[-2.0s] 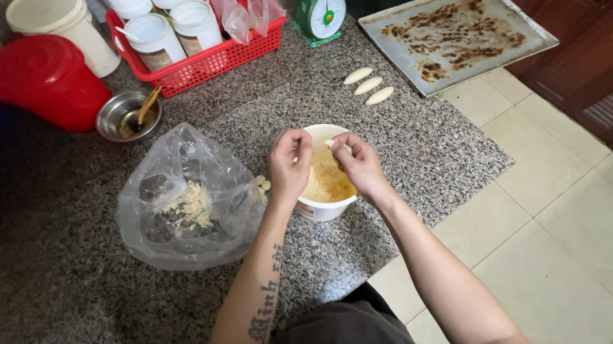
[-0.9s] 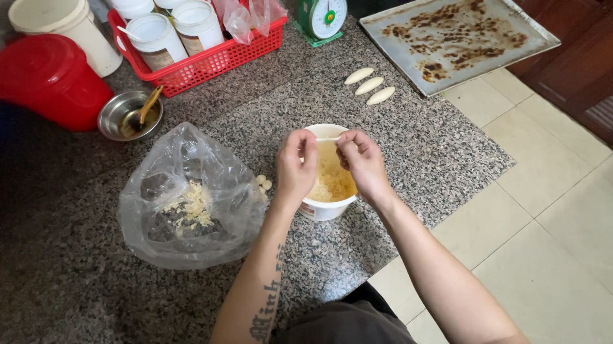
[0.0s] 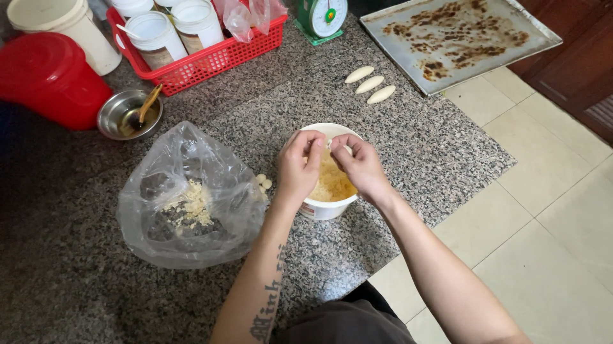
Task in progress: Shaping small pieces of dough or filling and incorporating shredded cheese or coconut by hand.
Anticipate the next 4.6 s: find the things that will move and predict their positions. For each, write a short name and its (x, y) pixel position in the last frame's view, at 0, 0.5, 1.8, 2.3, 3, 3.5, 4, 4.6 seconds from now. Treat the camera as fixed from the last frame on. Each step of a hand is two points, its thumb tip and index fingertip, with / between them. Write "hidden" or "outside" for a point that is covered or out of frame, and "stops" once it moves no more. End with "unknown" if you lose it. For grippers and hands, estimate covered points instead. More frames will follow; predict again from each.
small clump of pale shredded filling: (345, 149) (351, 149) (346, 148) (345, 150) (345, 146) (329, 144) (344, 151) (344, 151)
right hand: (333, 144)/(330, 146) (340, 142)/(337, 141) (335, 142)/(333, 142) (330, 145)/(329, 146) (342, 151)/(340, 125) (336, 143)/(327, 144) stops

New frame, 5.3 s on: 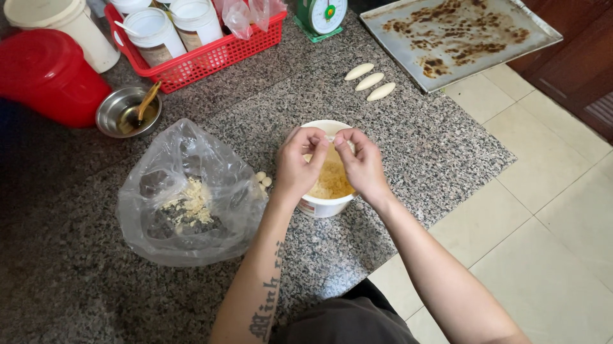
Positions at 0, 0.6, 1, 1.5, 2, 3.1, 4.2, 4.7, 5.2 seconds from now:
small clump of pale shredded filling: (343, 142) (343, 143) (341, 149) (339, 139) (338, 141) (347, 140) (346, 146) (355, 143) (342, 145)
left hand: (325, 141)/(323, 137) (323, 141)/(323, 142) (324, 145)/(320, 132) (316, 136)/(319, 136) (322, 139)/(324, 139) (332, 146)/(329, 147) (322, 141)/(324, 139) (305, 134)/(308, 135) (322, 139)/(322, 139)
right hand: (339, 137)/(335, 139) (341, 138)/(337, 140) (344, 141)/(344, 121) (346, 138)/(334, 131) (345, 140)/(333, 128) (348, 140)/(343, 123) (332, 143)/(329, 144) (342, 134)/(339, 135) (352, 131)/(339, 131)

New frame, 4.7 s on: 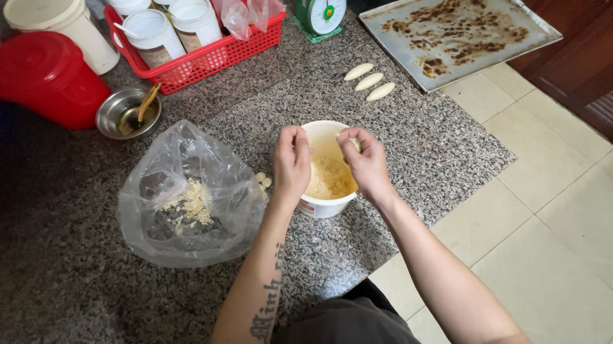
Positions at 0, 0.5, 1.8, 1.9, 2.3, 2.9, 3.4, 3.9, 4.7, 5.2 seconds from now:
small clump of pale shredded filling: (353, 144) (340, 146) (346, 145) (345, 146) (347, 142) (362, 142) (343, 147) (337, 149) (341, 147) (349, 146)
left hand: (303, 136)/(307, 137) (320, 141)/(320, 141) (319, 141)/(319, 142) (318, 140)/(319, 141) (316, 138)/(316, 139) (311, 138)/(311, 138) (321, 146)/(319, 146) (321, 145)/(320, 139) (323, 143)/(324, 142) (315, 139)/(317, 142)
right hand: (340, 136)/(337, 136) (350, 133)/(337, 133) (340, 137)/(336, 140) (340, 136)/(336, 139) (345, 135)/(342, 137) (351, 132)/(349, 133) (332, 143)/(330, 146) (347, 130)/(337, 124) (332, 144)/(328, 146) (338, 137)/(332, 140)

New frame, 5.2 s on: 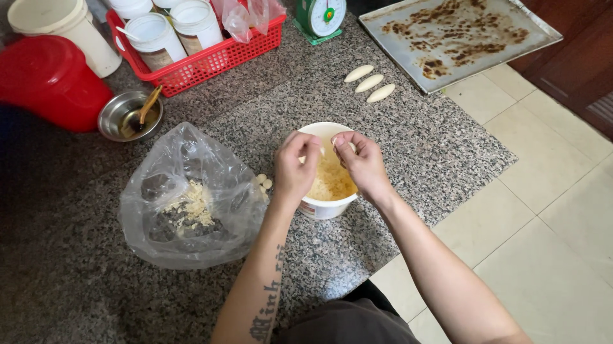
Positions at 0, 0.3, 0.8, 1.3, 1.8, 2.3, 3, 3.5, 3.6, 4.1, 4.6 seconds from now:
small clump of pale shredded filling: (349, 146) (331, 143) (342, 149) (344, 147) (339, 147) (342, 147) (343, 147) (346, 148) (347, 146) (336, 146) (342, 146)
left hand: (316, 140)/(317, 143) (319, 143)/(318, 145) (322, 144)/(322, 145) (323, 143)/(323, 144) (330, 149)/(328, 147) (319, 141)/(321, 142) (314, 141)/(315, 140) (314, 140)/(316, 139) (317, 142)/(318, 137) (320, 142)/(323, 141) (305, 137)/(310, 138)
right hand: (338, 138)/(332, 141) (334, 140)/(330, 145) (331, 140)/(329, 148) (335, 136)/(331, 145) (344, 135)/(329, 129) (332, 146)/(328, 145) (333, 141)/(329, 145) (330, 148)/(334, 137) (337, 145)/(338, 129) (340, 146)/(332, 130) (336, 138)/(331, 141)

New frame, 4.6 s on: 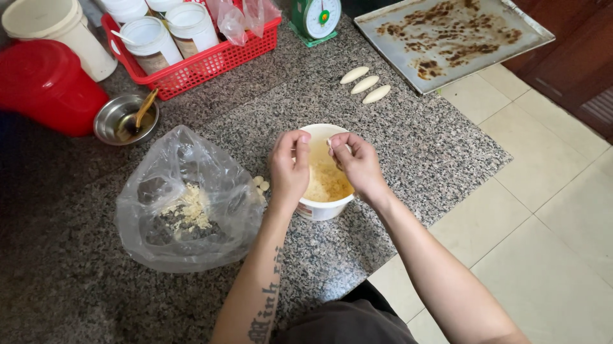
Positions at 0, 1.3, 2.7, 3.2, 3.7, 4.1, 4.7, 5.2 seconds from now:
small clump of pale shredded filling: (341, 147) (345, 149) (343, 149) (352, 146) (339, 150) (327, 144) stops
left hand: (304, 138)/(309, 140) (322, 144)/(322, 145) (323, 146)/(322, 147) (309, 140)/(310, 145) (335, 158)/(334, 151) (317, 144)/(316, 145) stops
right hand: (335, 140)/(330, 143) (334, 141)/(330, 146) (329, 143)/(328, 148) (339, 138)/(338, 137) (347, 130)/(325, 131) (337, 140)/(326, 139) (332, 145)/(329, 148) (329, 148)/(325, 151)

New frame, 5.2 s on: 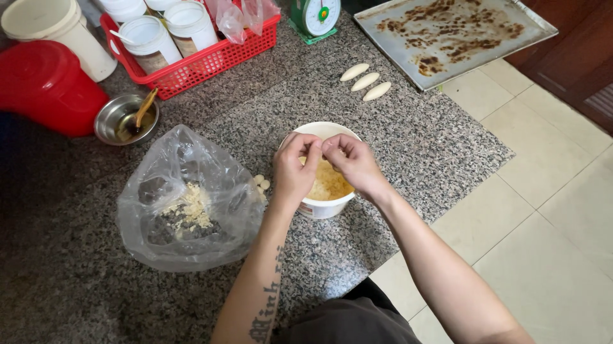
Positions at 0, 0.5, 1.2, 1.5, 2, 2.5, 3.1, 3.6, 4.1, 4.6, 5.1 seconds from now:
small clump of pale shredded filling: (327, 146) (334, 145) (329, 142) (333, 140) (327, 143) (327, 143) (323, 144) (331, 146) (343, 153) (333, 159) (328, 152)
left hand: (317, 142)/(318, 144) (320, 144)/(319, 146) (320, 145)/(319, 145) (308, 139)/(309, 141) (319, 144)/(318, 146) (319, 144)/(319, 146) (321, 145)/(319, 144) (313, 140)/(314, 141) (317, 146)/(314, 138) (327, 151)/(327, 149) (307, 141)/(313, 141)
right hand: (327, 147)/(323, 150) (330, 140)/(328, 146) (331, 139)/(329, 144) (337, 134)/(332, 141) (330, 141)/(327, 148) (329, 140)/(326, 149) (322, 148)/(315, 156) (325, 149)/(324, 149) (346, 129)/(340, 128) (334, 143)/(322, 142) (331, 140)/(322, 147)

